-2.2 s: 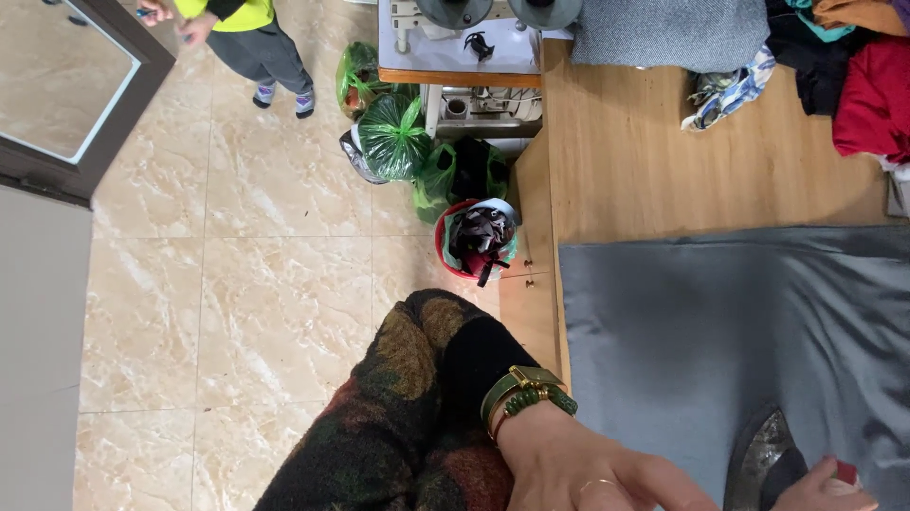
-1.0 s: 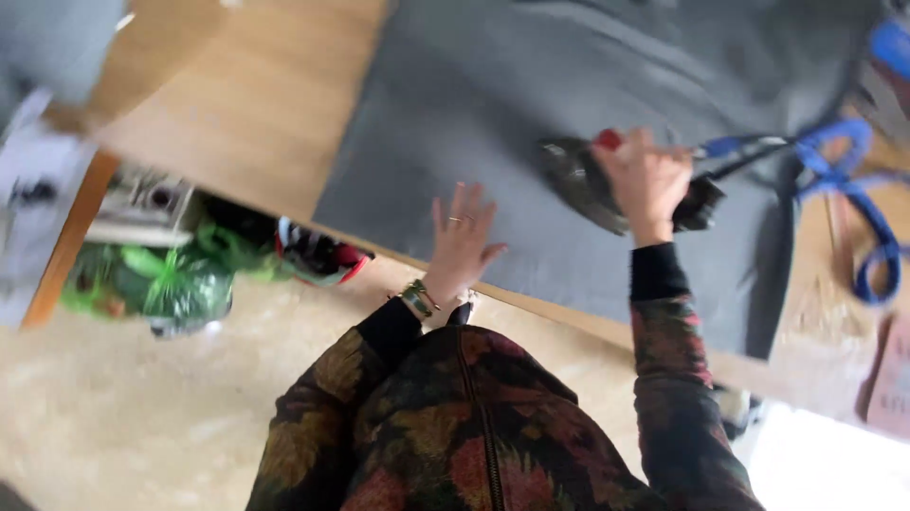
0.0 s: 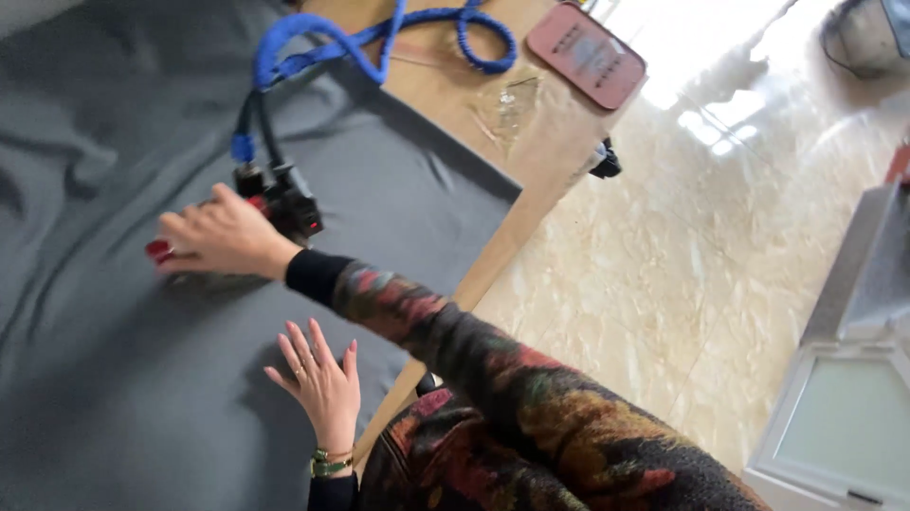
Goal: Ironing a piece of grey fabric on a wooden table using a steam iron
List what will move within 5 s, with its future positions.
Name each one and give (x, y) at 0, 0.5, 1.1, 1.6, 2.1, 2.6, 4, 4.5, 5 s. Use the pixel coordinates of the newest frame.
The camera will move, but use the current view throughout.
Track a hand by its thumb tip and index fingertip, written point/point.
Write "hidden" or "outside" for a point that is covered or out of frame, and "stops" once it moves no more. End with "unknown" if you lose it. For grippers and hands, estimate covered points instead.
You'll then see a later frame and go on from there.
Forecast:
black steam iron with red handle and blue hose: (245, 234) (236, 236) (256, 234) (246, 232) (238, 215) (260, 216) (149, 336) (190, 487) (106, 459)
left hand: (352, 346)/(310, 322) (368, 352)/(341, 332) (371, 356)/(349, 357) (365, 359)/(346, 362) (359, 354)/(326, 324) outside outside outside outside
right hand: (155, 270)/(182, 228) (149, 265)/(163, 221) (168, 265)/(182, 223) (153, 252)/(181, 219) (155, 245)/(169, 206) (183, 229)/(195, 189) (58, 372)/(76, 326) outside/(147, 495) outside/(8, 465)

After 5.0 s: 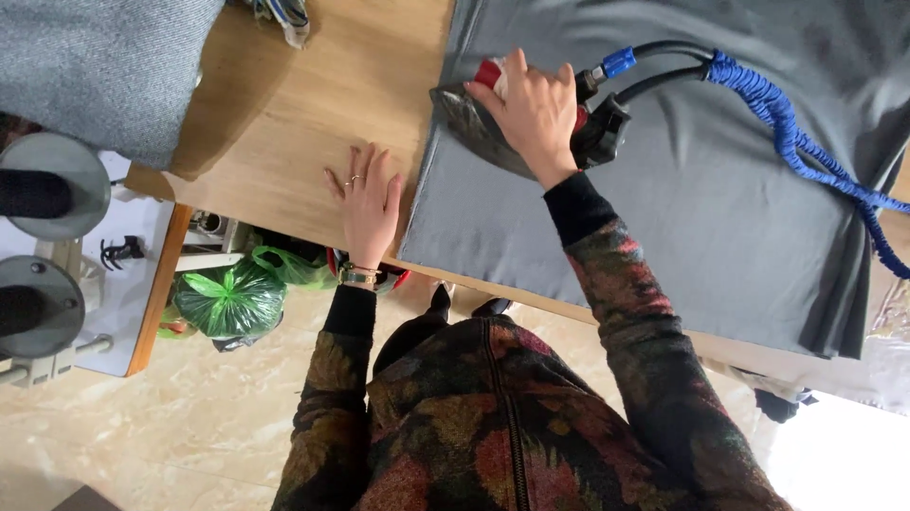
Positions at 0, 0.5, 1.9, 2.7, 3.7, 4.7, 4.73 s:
black steam iron with red handle and blue hose: (532, 122) (502, 253) (528, 180) (532, 201) (550, 160) (565, 159) (561, 169)
left hand: (398, 175)/(388, 152) (374, 170)/(375, 153) (380, 171)/(384, 166) (396, 176)/(388, 165) (490, 234)/(488, 193) (430, 231)/(408, 201) (427, 233)/(403, 205)
right hand: (468, 86)/(516, 54) (434, 263)/(478, 237) (460, 171)/(504, 154) (467, 197)/(510, 172) (494, 126)/(538, 120) (511, 136)/(548, 114) (509, 148)/(548, 126)

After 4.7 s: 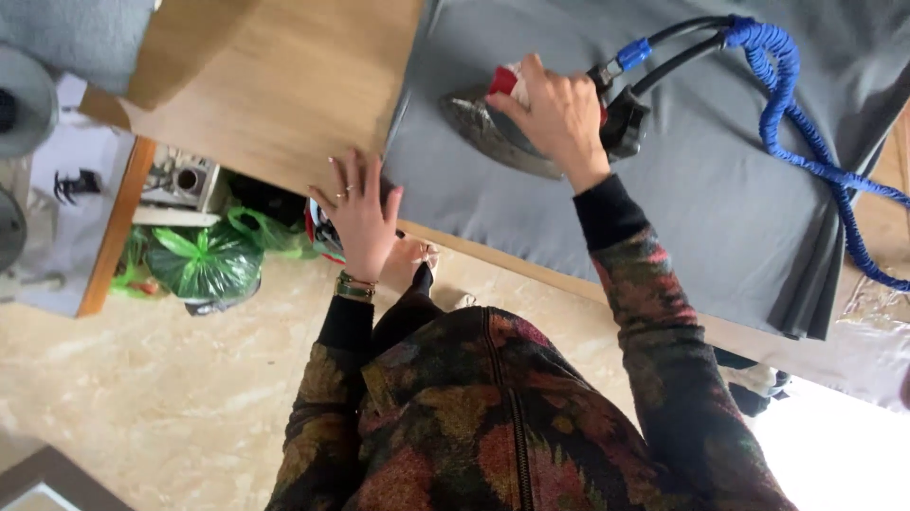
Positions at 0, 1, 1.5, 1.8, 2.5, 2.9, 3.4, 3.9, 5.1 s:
black steam iron with red handle and blue hose: (542, 122) (533, 212) (509, 206) (490, 198) (541, 166) (621, 188) (619, 234) (648, 131) (645, 103)
left hand: (401, 185)/(378, 155) (370, 185)/(356, 174) (345, 177)/(349, 174) (337, 179)/(341, 174) (373, 184)/(357, 173) (371, 187)/(358, 171) (489, 199)/(482, 154) (465, 198)/(462, 150) (583, 269)/(566, 243)
right hand: (488, 95)/(530, 75) (472, 209)/(510, 190) (443, 204)/(481, 187) (421, 201)/(455, 175) (484, 157)/(513, 120) (566, 183)/(601, 153) (553, 219)/(598, 199) (611, 67)/(656, 71) (597, 60)/(637, 46)

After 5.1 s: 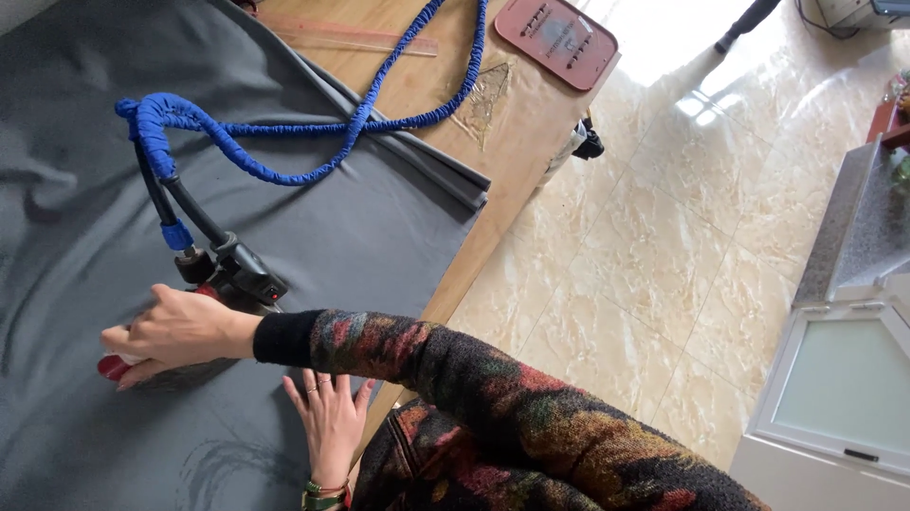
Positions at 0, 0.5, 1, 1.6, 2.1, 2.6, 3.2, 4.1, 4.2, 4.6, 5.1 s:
black steam iron with red handle and blue hose: (199, 318) (201, 311) (181, 307) (174, 300) (176, 305) (174, 302) (170, 304) (174, 298) (174, 299) (178, 297) (180, 291)
left hand: (371, 384)/(343, 388) (345, 394)/(323, 383) (332, 399)/(316, 407) (315, 398)/(295, 395) (318, 395)/(297, 390) (320, 393)/(297, 382) (323, 400)/(301, 395) (323, 401)/(298, 389) (323, 401)/(301, 391) (326, 399)/(302, 384) (330, 393)/(290, 375)
right hand: (120, 390)/(122, 337) (112, 377)/(121, 323) (73, 352)/(110, 309) (69, 350)/(104, 303) (66, 351)/(103, 305) (70, 349)/(99, 304) (63, 352)/(98, 306) (65, 340)/(98, 302) (66, 338)/(91, 301) (68, 335)/(97, 300) (102, 325)/(92, 319)

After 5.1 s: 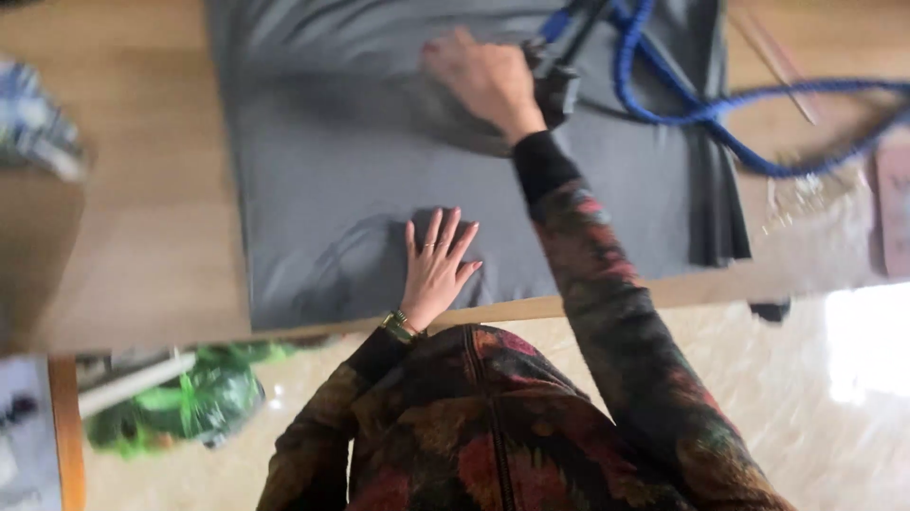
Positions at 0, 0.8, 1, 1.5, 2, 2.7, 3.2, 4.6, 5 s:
black steam iron with red handle and blue hose: (495, 97) (516, 176) (526, 232) (519, 220) (509, 131) (494, 62) (497, 54) stops
left hand: (480, 263)/(476, 224) (389, 275)/(352, 257) (392, 253)/(355, 232) (353, 165)/(317, 130) (330, 90)/(311, 54) (338, 49)/(325, 14) unknown
right hand: (437, 66)/(434, 55) (460, 172)/(482, 150) (470, 236)/(490, 216) (453, 205)/(485, 189) (446, 86)/(480, 86) (435, 9)/(470, 9) (439, 4)/(464, 6) (418, 13)/outside (422, 11)/outside

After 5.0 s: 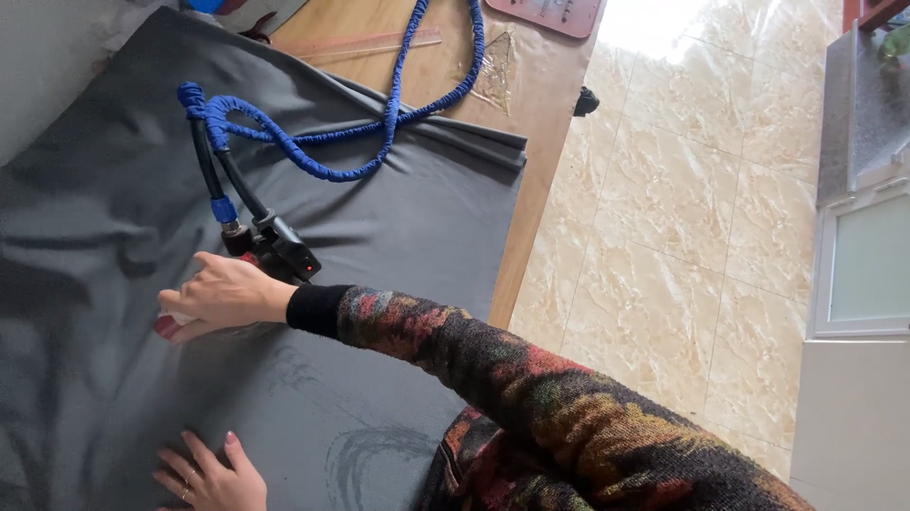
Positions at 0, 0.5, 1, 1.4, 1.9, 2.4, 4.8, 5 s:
black steam iron with red handle and blue hose: (245, 287) (249, 285) (379, 365) (352, 371) (222, 423) (146, 446) (197, 450) (184, 436)
left hand: (228, 437)/(185, 440) (233, 429)/(188, 433) (241, 429)/(193, 432) (218, 473)/(166, 487) outside outside outside (281, 505)/outside
right hand: (169, 346)/(175, 299) (187, 341)/(184, 307) (359, 423)/(344, 381) (325, 428)/(319, 385) (166, 486)/(167, 440) outside/(56, 469) outside/(133, 497) outside/(115, 482)

